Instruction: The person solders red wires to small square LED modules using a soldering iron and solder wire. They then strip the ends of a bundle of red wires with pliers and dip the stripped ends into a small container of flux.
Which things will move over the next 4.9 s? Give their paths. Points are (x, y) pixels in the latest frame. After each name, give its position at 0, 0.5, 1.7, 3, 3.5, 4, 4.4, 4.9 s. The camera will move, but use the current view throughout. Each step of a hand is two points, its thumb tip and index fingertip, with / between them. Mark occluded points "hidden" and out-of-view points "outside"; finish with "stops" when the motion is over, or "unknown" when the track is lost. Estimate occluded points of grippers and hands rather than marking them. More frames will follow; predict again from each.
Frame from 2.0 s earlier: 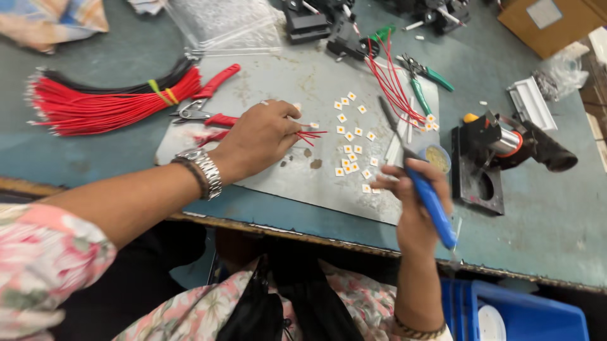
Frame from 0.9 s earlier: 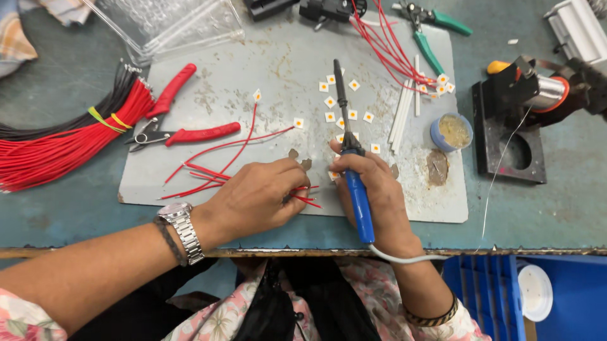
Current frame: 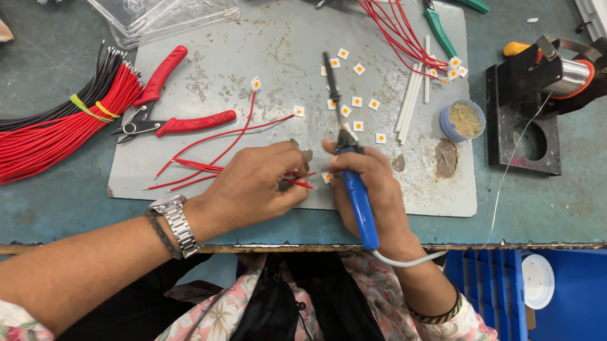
blue soldering iron: (349, 159) (354, 161) (452, 213) (446, 198) (434, 195) (457, 195) (592, 187) (575, 171)
small bunch of red wires: (245, 173) (251, 178) (257, 175) (260, 174) (259, 174) (259, 173) (240, 178) (236, 176)
left hand: (303, 187)/(297, 175) (305, 198)/(303, 187) (313, 207)/(312, 184) (312, 203)/(309, 184) (311, 203)/(310, 184) (309, 201)/(306, 184) (301, 207)/(303, 191) (301, 205)/(299, 188)
right hand: (332, 183)/(337, 161) (328, 184)/(342, 161) (454, 207)/(455, 201) (430, 189)/(430, 183) (414, 188)/(416, 175) (458, 192)/(456, 182) (591, 171)/(586, 177) (566, 157)/(559, 161)

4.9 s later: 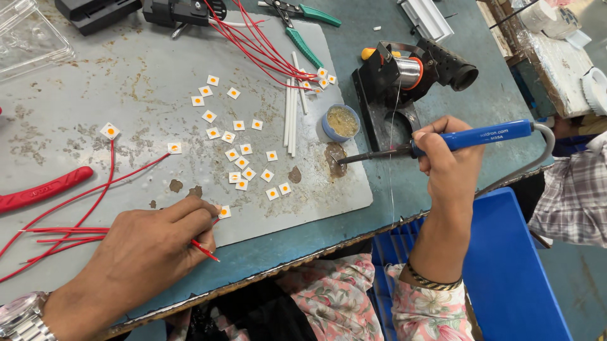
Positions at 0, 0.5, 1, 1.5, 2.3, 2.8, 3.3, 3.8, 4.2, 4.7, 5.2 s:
blue soldering iron: (432, 145) (430, 134) (430, 131) (431, 134) (304, 176) (288, 181) (279, 189) (272, 195) (272, 195) (346, 184) (377, 223)
small bunch of red wires: (123, 233) (123, 231) (124, 229) (124, 229) (128, 205) (159, 238) (161, 235) (171, 235) (171, 234) (170, 234) (176, 228)
square white LED module: (272, 193) (272, 193) (272, 193) (272, 193) (271, 192) (260, 216) (254, 217) (247, 222) stops
left hand: (213, 241)/(206, 224) (216, 243)/(208, 227) (219, 239)/(212, 222) (219, 238)/(213, 224) (193, 212)/(205, 189) (222, 237)/(226, 219) (229, 241)/(223, 234) (236, 244)/(226, 234) (234, 248)/(226, 234) (238, 247)/(231, 233) (246, 254)/(234, 231)
right hand: (424, 135)/(420, 139) (429, 124)/(423, 129) (431, 119)/(427, 126) (431, 123)/(428, 129) (292, 192)/(292, 181) (271, 211)/(276, 189) (266, 219)/(269, 198) (259, 224)/(264, 203) (258, 229)/(262, 201) (341, 205)/(353, 172) (388, 219)/(397, 205)

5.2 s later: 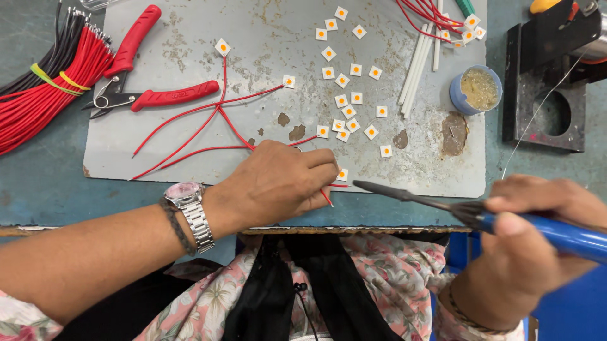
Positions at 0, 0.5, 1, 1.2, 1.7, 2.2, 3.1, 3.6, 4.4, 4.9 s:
blue soldering iron: (488, 220) (460, 199) (457, 205) (472, 202) (457, 198) (473, 199) (481, 195) (515, 136) (383, 123) (375, 132)
small bunch of red wires: (270, 161) (273, 161) (274, 160) (274, 159) (273, 160) (274, 160) (272, 160) (272, 161) (245, 128) (254, 149)
red-handled pliers: (138, 82) (138, 82) (138, 82) (138, 82) (138, 82) (138, 82) (138, 82) (138, 82) (153, 77) (154, 78)
square white LED module: (341, 174) (341, 174) (341, 174) (341, 174) (341, 174) (341, 174) (341, 174) (341, 174) (304, 90) (316, 158)
square white LED module: (386, 151) (386, 151) (386, 151) (386, 151) (386, 151) (386, 151) (386, 151) (386, 151) (344, 142) (331, 155)
left hand: (325, 205)/(321, 180) (330, 203)/(322, 179) (331, 203)/(322, 181) (333, 199)/(322, 179) (333, 200)/(325, 180) (332, 202)/(322, 180) (332, 199)/(323, 180) (330, 199)/(323, 181) (287, 121)/(286, 115) (306, 157)/(318, 144)
right hand: (510, 219)/(524, 206) (458, 195)/(461, 188) (443, 207)/(450, 192) (457, 196)/(465, 185) (449, 192)/(455, 181) (456, 194)/(466, 177) (478, 193)/(486, 181) (524, 162)/(530, 130) (357, 156)/(369, 125) (345, 161)/(362, 135)

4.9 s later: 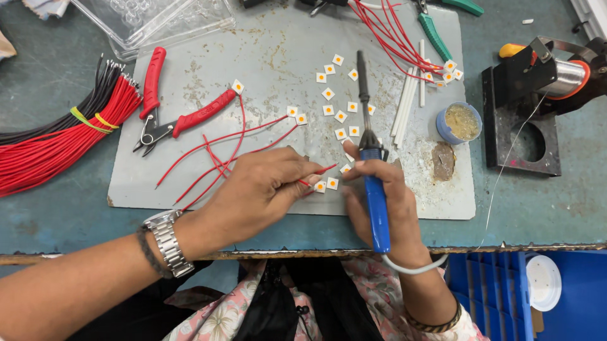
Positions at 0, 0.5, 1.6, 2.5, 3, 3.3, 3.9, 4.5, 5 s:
blue soldering iron: (372, 161) (369, 160) (359, 173) (444, 220) (436, 212) (464, 209) (581, 189) (572, 167) (572, 160)
small bunch of red wires: (261, 178) (243, 176) (258, 188) (259, 184) (260, 185) (260, 184) (244, 186) stops
square white LED module: (321, 187) (309, 168) (320, 173) stops
left hand: (309, 185)/(319, 173) (306, 178)/(305, 168) (309, 207)/(306, 202) (314, 208)/(308, 201) (317, 210)/(309, 201) (316, 208)/(310, 200) (307, 212)/(303, 206) (306, 211)/(305, 206) (311, 208)/(311, 200)
right hand: (344, 188)/(360, 164) (341, 189)/(360, 165) (338, 197)/(353, 178) (437, 216)/(439, 210) (428, 212)/(426, 195) (471, 208)/(465, 200) (586, 176)/(574, 176) (568, 153)/(554, 153) (573, 143)/(560, 149)

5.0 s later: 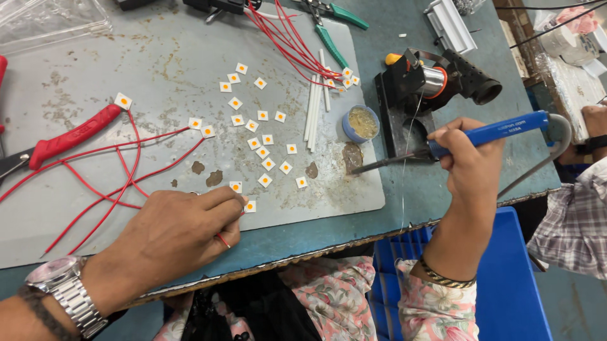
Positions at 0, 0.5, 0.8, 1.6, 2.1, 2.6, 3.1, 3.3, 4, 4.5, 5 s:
blue soldering iron: (448, 147) (419, 158) (390, 190) (381, 188) (372, 188) (383, 188) (408, 170) (372, 156) (300, 164) (295, 167) (288, 165)
small bunch of red wires: (156, 210) (174, 203) (186, 202) (194, 198) (192, 199) (189, 200) (186, 204) (180, 204) (124, 197) (140, 212) (183, 228)
square white LED module: (249, 206) (249, 206) hidden hidden hidden hidden hidden (254, 202) (231, 137) stops
left hand: (235, 223)/(234, 215) (243, 225)/(234, 217) (252, 220)/(241, 211) (260, 221)/(249, 208) (259, 221)/(249, 209) (257, 220)/(247, 210) (253, 226)/(242, 212) (251, 220)/(241, 208) (208, 169)/(209, 152) (198, 169)/(203, 159) (239, 224)/(238, 212)
right hand: (446, 133)/(439, 139) (438, 140)/(424, 153) (395, 184)/(391, 181) (381, 180)/(379, 179) (368, 179)/(366, 177) (383, 177)/(380, 176) (419, 161)/(422, 158) (384, 169)/(377, 144) (280, 190)/(290, 172) (272, 192)/(284, 172) (268, 193)/(278, 167)

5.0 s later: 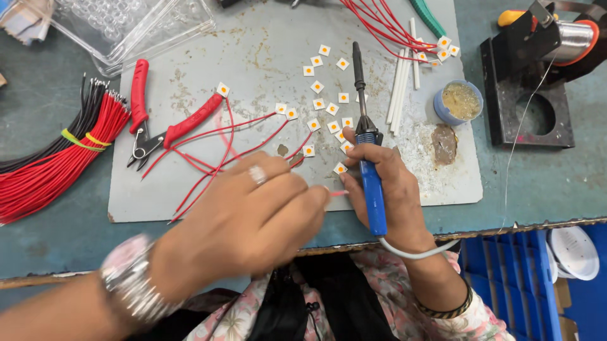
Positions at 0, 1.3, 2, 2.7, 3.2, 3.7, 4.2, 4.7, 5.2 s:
blue soldering iron: (368, 148) (482, 191) (449, 191) (457, 177) (447, 179) (452, 178) (447, 178) (459, 171) (502, 170)
small bunch of red wires: (270, 204) (253, 184) (259, 179) stops
square white LED module: (340, 169) (330, 182) stops
left hand: (319, 204)/(318, 193) (317, 199)/(312, 187) (324, 196)/(317, 187) stops
right hand: (345, 175)/(358, 149) (512, 193)/(507, 177) (430, 180)/(441, 181) (442, 166)/(447, 162) (428, 170)/(435, 160) (433, 167)/(442, 164) (423, 169)/(431, 164) (435, 160)/(443, 156) (512, 157)/(505, 160)

